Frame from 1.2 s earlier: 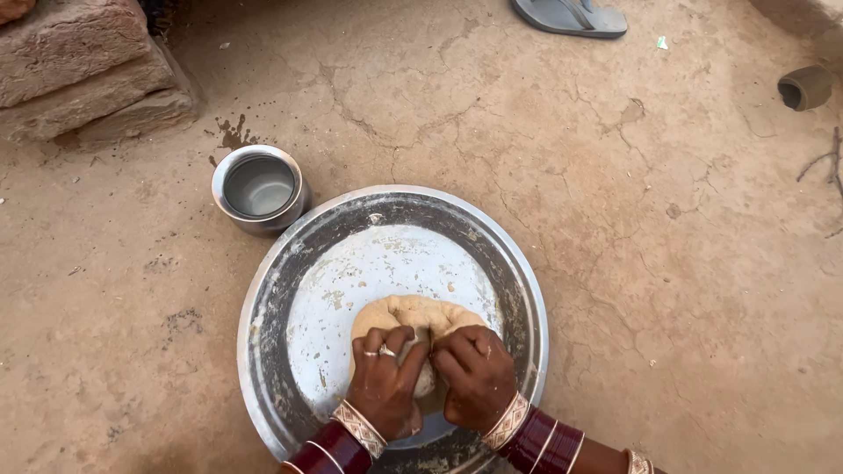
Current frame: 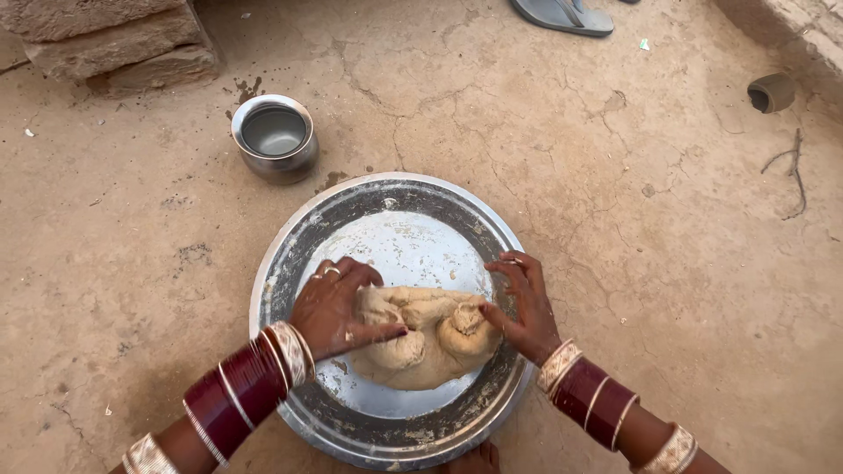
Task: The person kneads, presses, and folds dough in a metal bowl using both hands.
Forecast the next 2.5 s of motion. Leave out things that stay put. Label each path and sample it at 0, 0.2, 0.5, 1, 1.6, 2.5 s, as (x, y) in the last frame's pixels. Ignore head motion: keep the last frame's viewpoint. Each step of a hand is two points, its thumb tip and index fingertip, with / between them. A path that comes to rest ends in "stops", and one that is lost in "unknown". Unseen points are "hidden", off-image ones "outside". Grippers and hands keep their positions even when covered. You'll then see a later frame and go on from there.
beige lump of dough: (421, 336) (424, 332) (425, 349) (421, 333) (411, 329) (413, 360)
left hand: (397, 348)/(380, 301) (418, 357)/(383, 274) (437, 405)/(406, 299) (426, 299)/(394, 275) (415, 330)/(419, 256) (391, 377)/(393, 317)
right hand: (480, 312)/(478, 276) (447, 317)/(452, 283) (430, 407)/(440, 308) (420, 312)/(436, 285) (446, 334)/(452, 286) (419, 382)/(417, 319)

